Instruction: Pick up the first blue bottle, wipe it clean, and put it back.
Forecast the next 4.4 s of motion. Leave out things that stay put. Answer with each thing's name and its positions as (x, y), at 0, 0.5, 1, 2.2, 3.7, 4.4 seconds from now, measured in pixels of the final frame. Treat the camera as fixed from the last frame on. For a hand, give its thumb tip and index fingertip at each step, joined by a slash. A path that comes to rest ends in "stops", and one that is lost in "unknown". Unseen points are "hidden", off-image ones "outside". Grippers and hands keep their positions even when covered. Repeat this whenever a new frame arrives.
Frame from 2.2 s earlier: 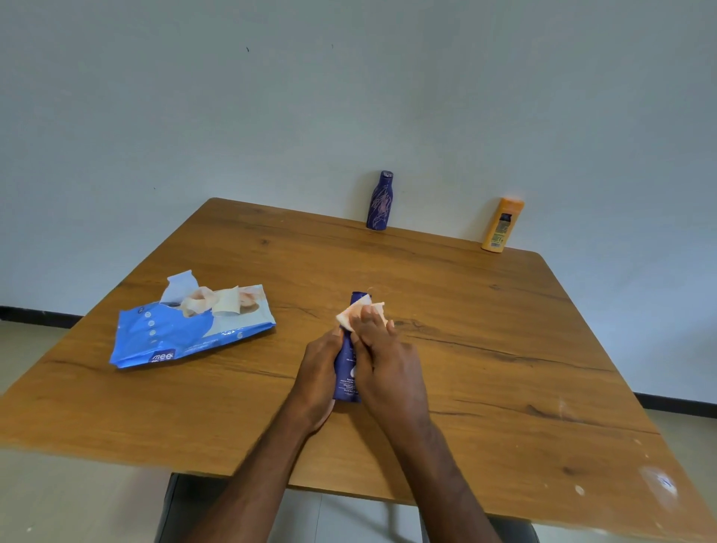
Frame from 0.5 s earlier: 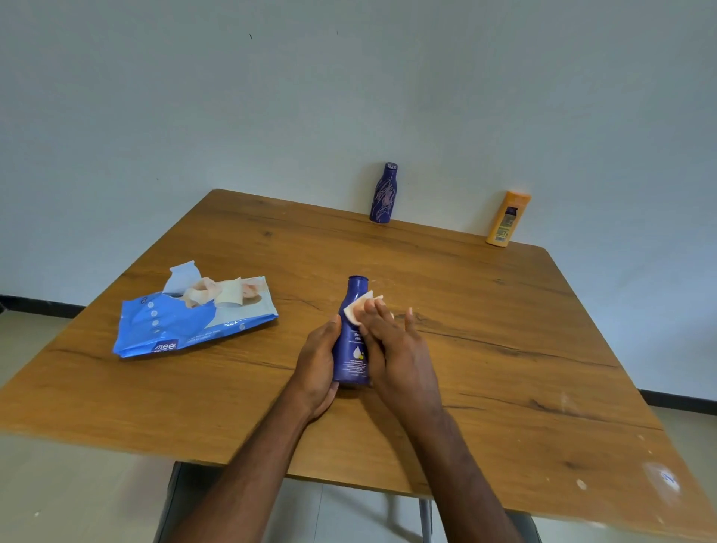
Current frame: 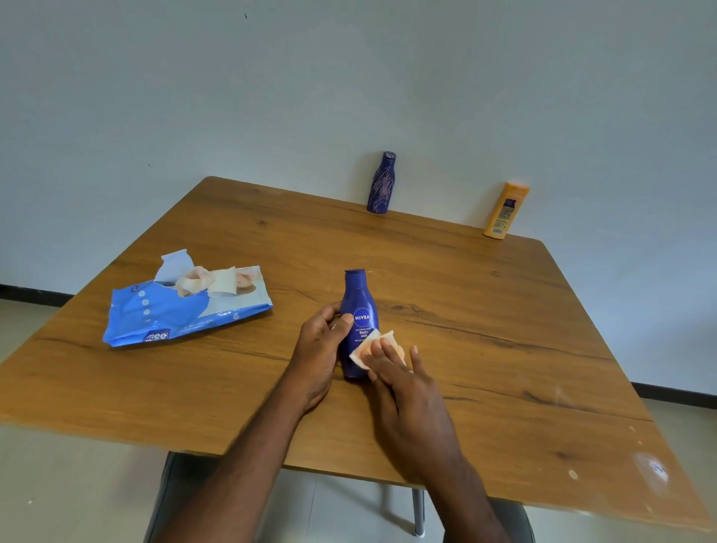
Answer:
blue Nivea lotion bottle: (358, 325) (359, 331) (360, 335) (359, 347) (368, 350) (369, 354)
orange-stained white wet wipe: (375, 350) (370, 292) (368, 291) (368, 321) (398, 368) (368, 355)
left hand: (350, 316)/(356, 306) (361, 326)/(372, 314) (357, 323)/(369, 313) (356, 307)/(367, 303) (351, 308)/(353, 303) (361, 309)/(359, 317)
right hand: (375, 373)/(364, 344) (367, 312)/(358, 286) (374, 313)/(364, 290) (376, 352)/(364, 319) (420, 360)/(397, 356) (369, 383)/(350, 366)

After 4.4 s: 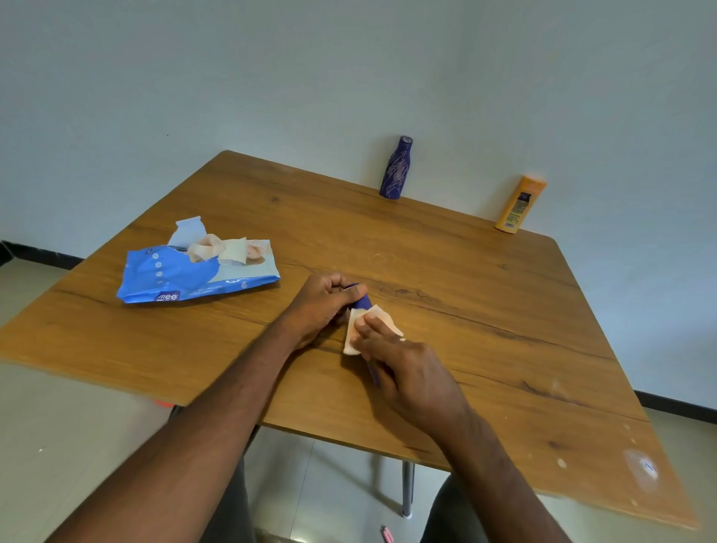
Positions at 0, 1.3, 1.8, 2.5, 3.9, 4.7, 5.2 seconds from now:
blue Nivea lotion bottle: (371, 331) (369, 336) (374, 350) (368, 351) (363, 347) (367, 345) (360, 360)
orange-stained white wet wipe: (370, 330) (412, 371) (437, 354) (360, 299) (371, 325) (371, 380) (354, 321)
left hand: (366, 287)/(364, 295) (363, 288)/(359, 290) (366, 290)/(358, 305) (356, 295)/(366, 302) (356, 292)/(358, 311) (360, 297)/(356, 315) (355, 302)/(356, 319)
right hand: (369, 357)/(352, 340) (432, 345)/(411, 342) (448, 332)/(436, 333) (370, 319)/(361, 295) (381, 338)/(369, 320) (378, 387)/(366, 398) (364, 341)/(352, 318)

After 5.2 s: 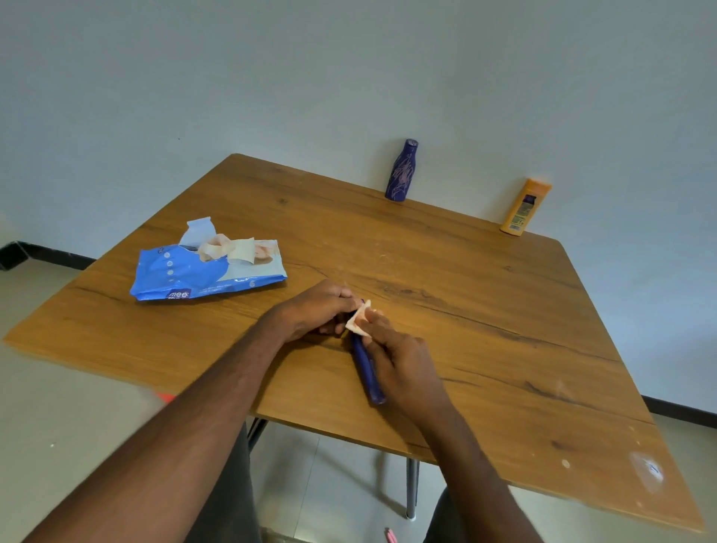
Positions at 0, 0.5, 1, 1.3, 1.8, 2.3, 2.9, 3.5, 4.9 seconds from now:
orange-stained white wet wipe: (360, 319) (372, 371) (400, 301) (360, 362) (431, 324) (373, 372) (386, 319) (380, 394) (359, 320)
left hand: (360, 301)/(361, 318) (360, 302)/(364, 313) (359, 302)/(364, 314) (363, 302)/(365, 314) (372, 304)/(361, 322) (381, 304)/(359, 322) (370, 304)/(359, 324) (370, 300)/(355, 321) (364, 290)/(365, 311)
right hand: (369, 339)/(357, 316) (376, 395)/(353, 384) (402, 315)/(394, 297) (364, 387)/(346, 365) (444, 323)/(425, 323) (384, 401)/(363, 380) (397, 323)/(385, 310) (368, 425)/(372, 384) (364, 340)/(355, 313)

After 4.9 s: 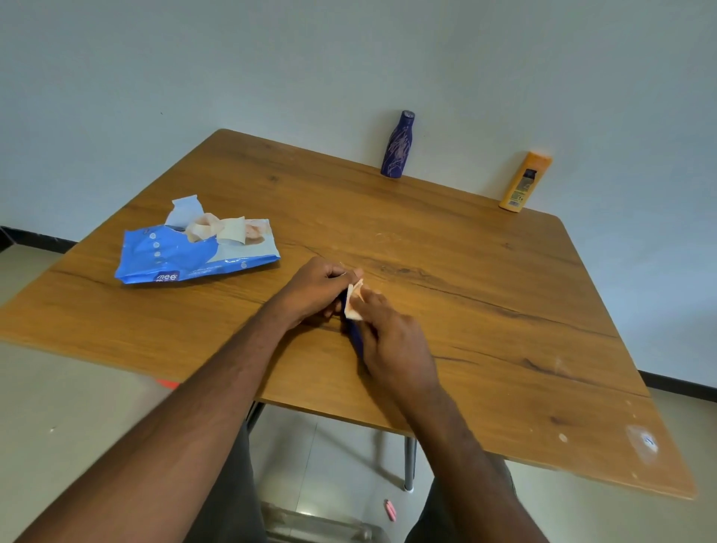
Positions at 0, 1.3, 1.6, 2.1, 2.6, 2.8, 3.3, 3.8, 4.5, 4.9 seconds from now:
blue Nivea lotion bottle: (355, 333) (365, 334) (377, 300) (387, 293) (382, 282) (377, 282) (370, 284) (379, 281) (370, 270) (367, 270)
orange-stained white wet wipe: (355, 300) (370, 300) (418, 322) (434, 298) (470, 281) (429, 269) (408, 254) (449, 266) (461, 266) (406, 259)
left hand: (360, 270)/(361, 291) (353, 273)/(357, 290) (341, 262)/(352, 273) (377, 297)/(381, 274) (374, 293)/(375, 269) (374, 294)/(375, 269) (375, 294)/(379, 271) (373, 292)/(374, 268) (371, 282)/(369, 260) (371, 281)/(370, 260)
right hand: (361, 321)/(351, 293) (374, 308)/(360, 311) (395, 336)/(404, 315) (409, 304)/(418, 288) (475, 285)/(460, 282) (427, 280)/(427, 260) (407, 268)/(399, 249) (452, 269)/(439, 252) (484, 264)/(469, 247) (407, 275)/(410, 246)

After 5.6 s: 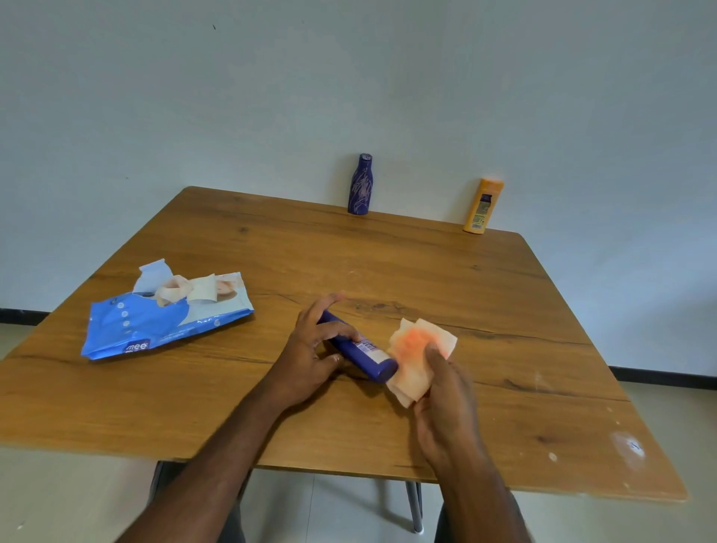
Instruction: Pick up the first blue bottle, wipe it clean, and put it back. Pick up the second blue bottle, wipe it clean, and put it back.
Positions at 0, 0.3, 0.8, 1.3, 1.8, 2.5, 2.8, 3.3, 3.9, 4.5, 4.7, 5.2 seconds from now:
blue Nivea lotion bottle: (357, 347) (361, 336) (344, 307) (332, 310) (327, 319) (295, 240) (280, 189) (260, 173) stops
orange-stained white wet wipe: (417, 355) (408, 357) (431, 341) (365, 307) (411, 320) (360, 263) (339, 224) (315, 212) (317, 214) (378, 214) (395, 217) (407, 226)
left hand: (341, 358)/(361, 336) (344, 353)/(370, 330) (355, 317)/(340, 276) (350, 322)/(350, 286) (336, 326)/(329, 287) (297, 218)/(296, 221) (283, 183)/(270, 170) (265, 169)/(252, 152) (264, 174)/(246, 150) (353, 189)/(341, 175) (371, 185)/(354, 174) (371, 192)/(362, 181)
right hand: (425, 347)/(416, 339) (378, 366)/(396, 344) (414, 337)/(414, 324) (374, 326)/(365, 283) (406, 317)/(397, 302) (358, 246)/(365, 247) (341, 214)/(341, 209) (314, 201)/(321, 200) (316, 203)/(325, 201) (382, 201)/(385, 200) (399, 206)/(400, 202) (413, 217)/(416, 214)

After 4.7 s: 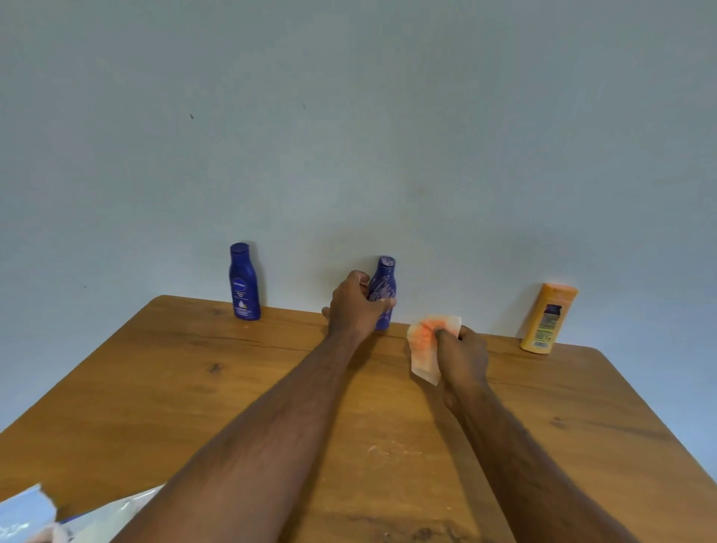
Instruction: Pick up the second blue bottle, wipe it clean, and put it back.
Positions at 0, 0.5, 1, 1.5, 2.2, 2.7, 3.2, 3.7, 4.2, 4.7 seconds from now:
blue bottle with scribble marks: (382, 293) (384, 317) outside outside outside outside outside outside outside outside
orange-stained white wet wipe: (430, 345) (452, 364) outside outside outside outside outside outside outside outside
left hand: (395, 297)/(370, 281) (398, 318)/(383, 300) outside outside outside outside outside outside outside outside
right hand: (436, 330)/(437, 322) (462, 353)/(463, 345) outside/(460, 539) outside outside outside outside outside outside outside

